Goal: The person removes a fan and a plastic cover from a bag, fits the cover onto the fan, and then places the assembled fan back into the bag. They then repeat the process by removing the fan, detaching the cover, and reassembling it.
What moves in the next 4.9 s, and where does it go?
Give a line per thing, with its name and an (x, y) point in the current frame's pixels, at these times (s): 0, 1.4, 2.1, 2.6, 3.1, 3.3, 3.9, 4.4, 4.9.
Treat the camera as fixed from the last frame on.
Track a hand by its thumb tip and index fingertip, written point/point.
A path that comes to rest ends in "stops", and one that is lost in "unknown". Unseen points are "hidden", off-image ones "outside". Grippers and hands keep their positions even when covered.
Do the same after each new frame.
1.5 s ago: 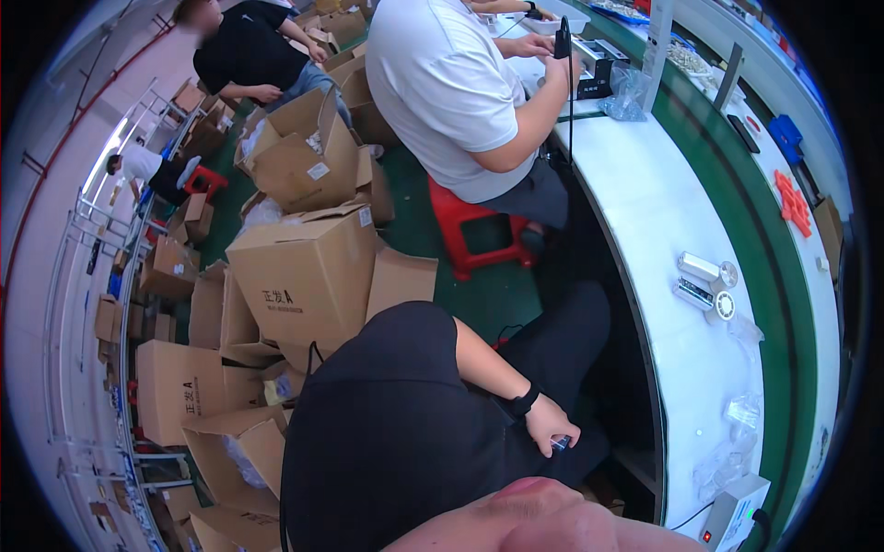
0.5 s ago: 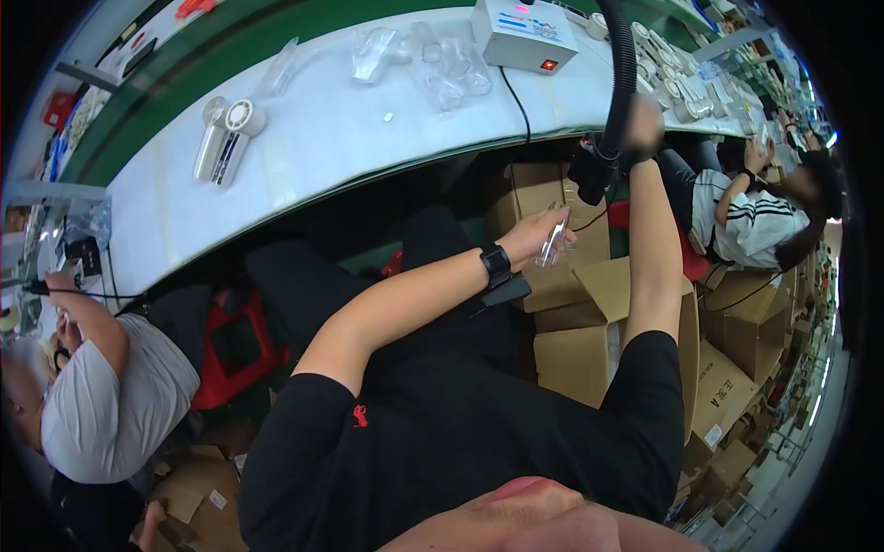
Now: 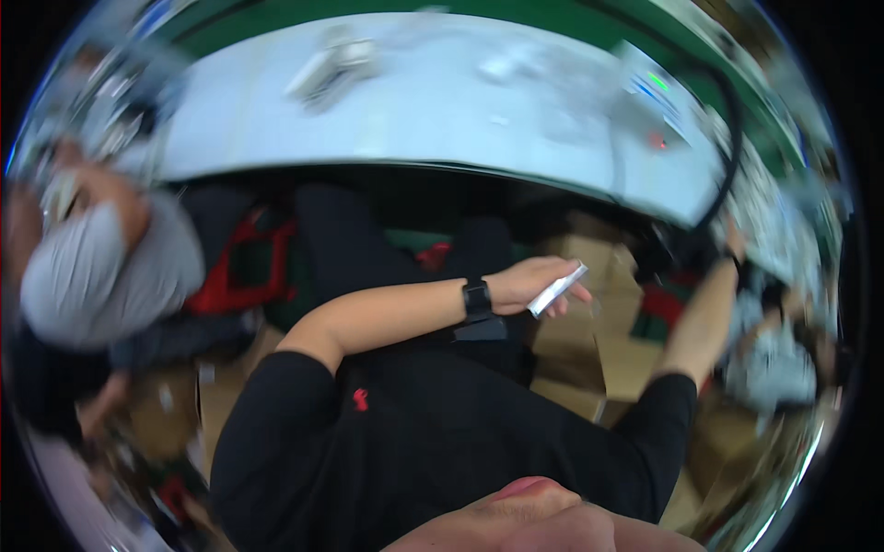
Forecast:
white handheld fan: hidden hidden (530, 268) (517, 251) (488, 252) (461, 253) (419, 207) (442, 245) (446, 257)
clear plastic cover: (557, 288) (224, 539) (390, 310) (414, 264) (438, 266) (442, 266) (449, 243) (473, 263) (481, 257)
left hand: (575, 263)/(586, 278) (237, 549)/outside (399, 351)/(428, 299) (426, 274)/(430, 235) (435, 286)/(430, 254) (451, 284)/(445, 250) (416, 234)/(426, 179) (337, 224)/(415, 192) (402, 279)/(417, 220)
right hand: (723, 213)/(741, 215) (710, 240)/(709, 236) (552, 274)/(544, 199) (530, 272)/(553, 216) (510, 260)/(520, 211) (479, 269)/(482, 215) (446, 264)/(442, 227) (494, 267)/(510, 231) (512, 281)/(517, 221)

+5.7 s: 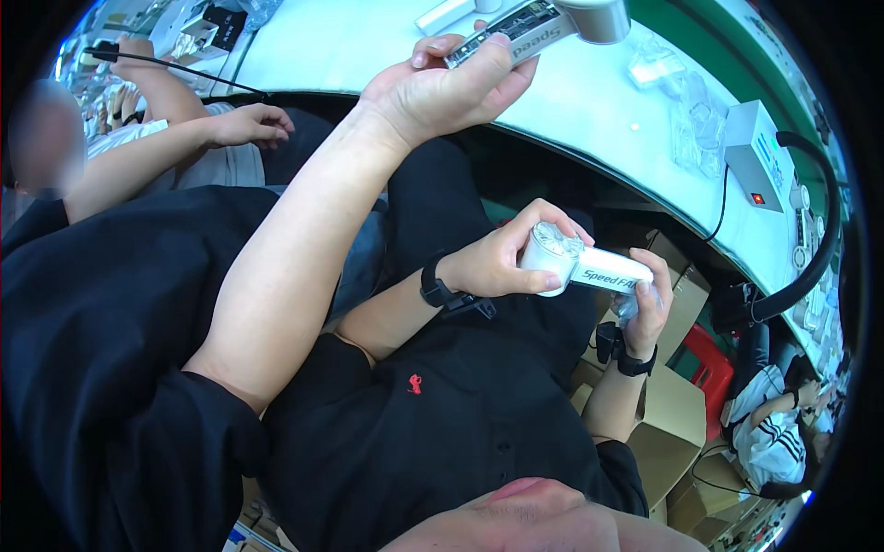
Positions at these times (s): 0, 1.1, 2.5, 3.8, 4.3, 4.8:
white handheld fan: (580, 264) (566, 255) (572, 229) (576, 247) (567, 249) (628, 201)
clear plastic cover: (610, 273) (590, 260) (581, 267) (581, 285) (545, 258) (557, 206)
crumpled clear plastic bag: (624, 304) (614, 297) (570, 299) (585, 302) (613, 274) (641, 245)
left hand: (558, 287)/(572, 233) (544, 270)/(554, 223) (568, 256)/(573, 168) (572, 274)/(575, 208) (558, 280)/(566, 224) (572, 227)/(573, 191)
right hand: (642, 282)/(634, 250) (634, 271)/(621, 242) (600, 244)/(571, 240) (597, 256)/(586, 233) (572, 272)/(588, 207) (653, 220)/(666, 178)

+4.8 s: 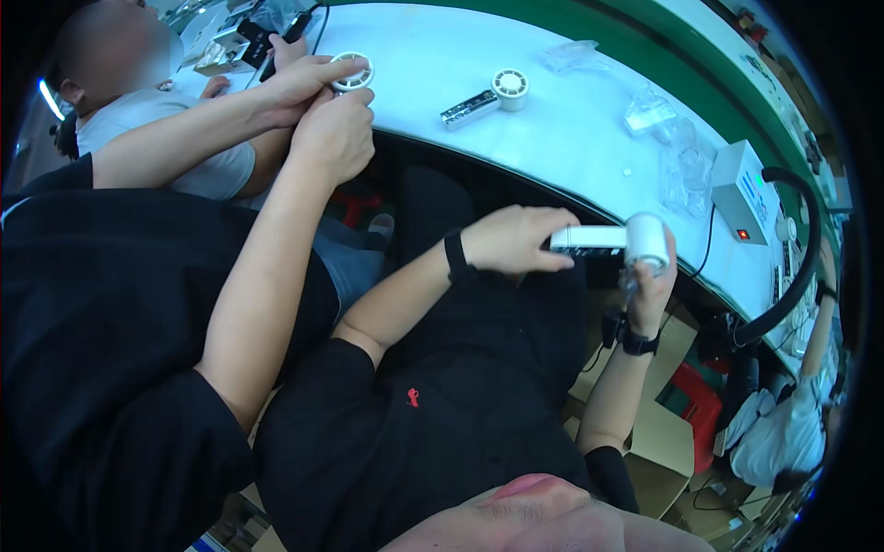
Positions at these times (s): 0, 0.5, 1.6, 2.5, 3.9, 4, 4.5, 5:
white handheld fan: (619, 241) (651, 189) (652, 184) (664, 193) (651, 312) (653, 316) (577, 314) (569, 275)
clear plastic cover: (555, 244) hidden (480, 246) stops
clear plastic cover: (646, 115) (646, 115) (609, 187) (619, 235) (580, 291) (581, 295) (543, 335) (577, 297)
crumpled clear plastic bag: (630, 282) hidden hidden hidden (640, 355) (640, 357) (586, 341) (590, 292)
left hand: (568, 264)/(570, 232) (579, 136)/(577, 100) (603, 192)/(612, 143) (600, 277)/(612, 168) (567, 296)/(571, 268) (568, 302)/(573, 273) (550, 345)/(553, 305) (436, 451)/(432, 451)
right hand: (641, 258)/(655, 221) (668, 182)/(668, 178) (664, 186)/(668, 180) (663, 188)/(670, 181) (678, 340)/(658, 308) (676, 345)/(658, 313) (615, 320)/(579, 290) (574, 239)/(540, 262)

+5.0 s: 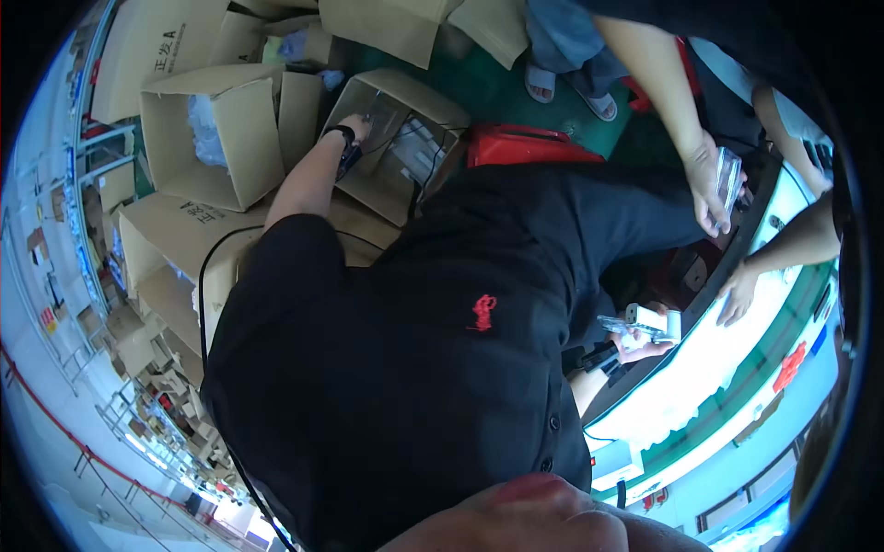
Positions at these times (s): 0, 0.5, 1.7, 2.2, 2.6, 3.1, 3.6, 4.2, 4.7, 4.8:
white handheld fan: (649, 326) (653, 323) (668, 370) (686, 364) (670, 367) (667, 381) (664, 381) (658, 384) stops
clear plastic cover: (624, 327) (628, 325) (671, 346) (681, 349) (667, 350) (660, 366) (671, 360) (668, 363) stops
crumpled clear plastic bag: (631, 342) (635, 340) (656, 369) (667, 381) (649, 379) (642, 390) (642, 389) (666, 374) stops
left hand: (368, 127)/(363, 121) (408, 178)/(406, 175) (662, 341)/(670, 341) (689, 353)/(671, 349) (665, 355)/(667, 340) (688, 366)/(662, 376) (658, 350)/(687, 363) (659, 349)/(692, 378) stops
right hand: (677, 338)/(668, 305) (685, 350)/(687, 313) (669, 391)/(684, 363) (690, 406)/(693, 383) (669, 400)/(674, 382) (659, 416)/(670, 385) (645, 437)/(671, 394) (647, 439)/(660, 381) (644, 442)/(655, 380) (643, 442)/(651, 379)

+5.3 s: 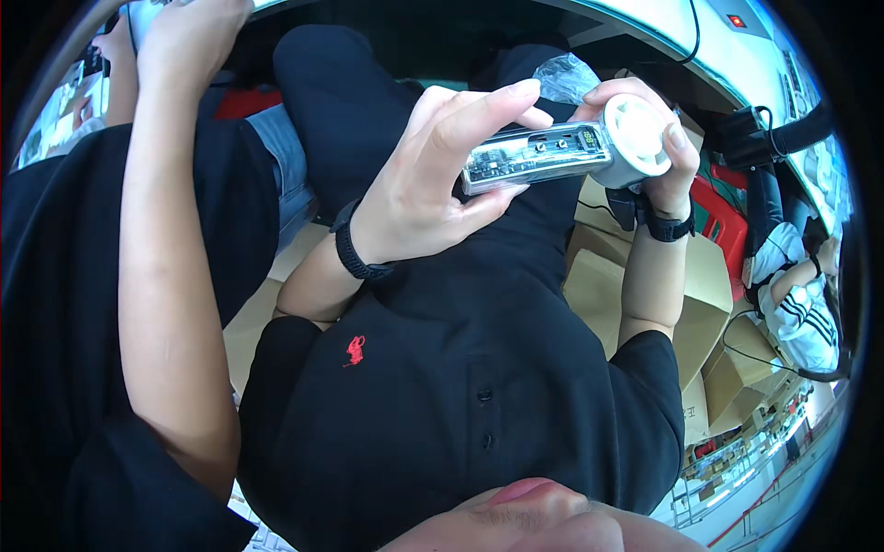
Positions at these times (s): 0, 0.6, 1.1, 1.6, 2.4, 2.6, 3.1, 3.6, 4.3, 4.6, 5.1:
white handheld fan: (580, 148) (577, 164) (532, 130) (458, 243) (466, 221) (464, 210) (499, 200) (503, 219) (514, 255) (520, 250) (522, 253)
clear plastic cover: (533, 156) (535, 186) (504, 138) (425, 249) (438, 228) (441, 215) (477, 206) (482, 226) (491, 259) (497, 255) (488, 257)
crumpled clear plastic bag: (566, 79) (549, 79) (524, 83) (507, 138) (508, 124) (512, 124) (493, 145) (495, 163) (491, 223) (500, 206) (519, 168)
left hand: (514, 182)/(534, 89) (497, 176)/(549, 145) (485, 157)/(506, 116) (208, 47)/outside (152, 22)/outside (160, 31)/outside (504, 211)/(500, 193) (515, 228)/(512, 205) (517, 265)/(501, 272) (516, 270)/(500, 255) (508, 268)/(496, 252)
right hand: (678, 132)/(583, 95) (693, 138)/(582, 86) (594, 110)/(550, 84) (578, 179)/(530, 147) (555, 110)/(536, 132) (553, 119)/(533, 143) (526, 134)/(515, 165) (534, 148)/(518, 179) (548, 203)/(511, 225) (560, 202)/(516, 221) (591, 243)/(541, 223)

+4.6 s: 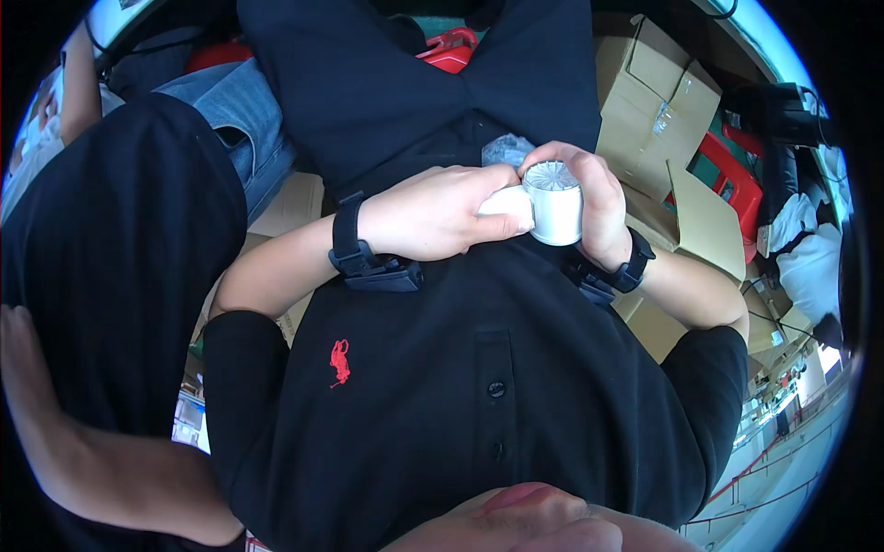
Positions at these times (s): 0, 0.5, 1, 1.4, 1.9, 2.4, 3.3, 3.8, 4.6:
white handheld fan: (535, 207) (544, 217) (534, 220) (535, 212) (535, 157) outside hidden hidden hidden
clear plastic cover: (506, 211) (499, 219) (499, 225) (498, 214) (486, 176) outside outside hidden hidden
crumpled clear plastic bag: (507, 150) (535, 109) (497, 162) (510, 146) (555, 92) (612, 22) outside hidden outside
left hand: (526, 226)/(506, 206) (519, 226)/(503, 204) (522, 242)/(511, 211) (518, 237)/(508, 205) (525, 198)/(522, 148) outside unknown
right hand: (578, 151)/(526, 168) (622, 208)/(560, 175) (563, 147)/(521, 180) (587, 150)/(529, 175) (593, 69)/(542, 93) outside unknown

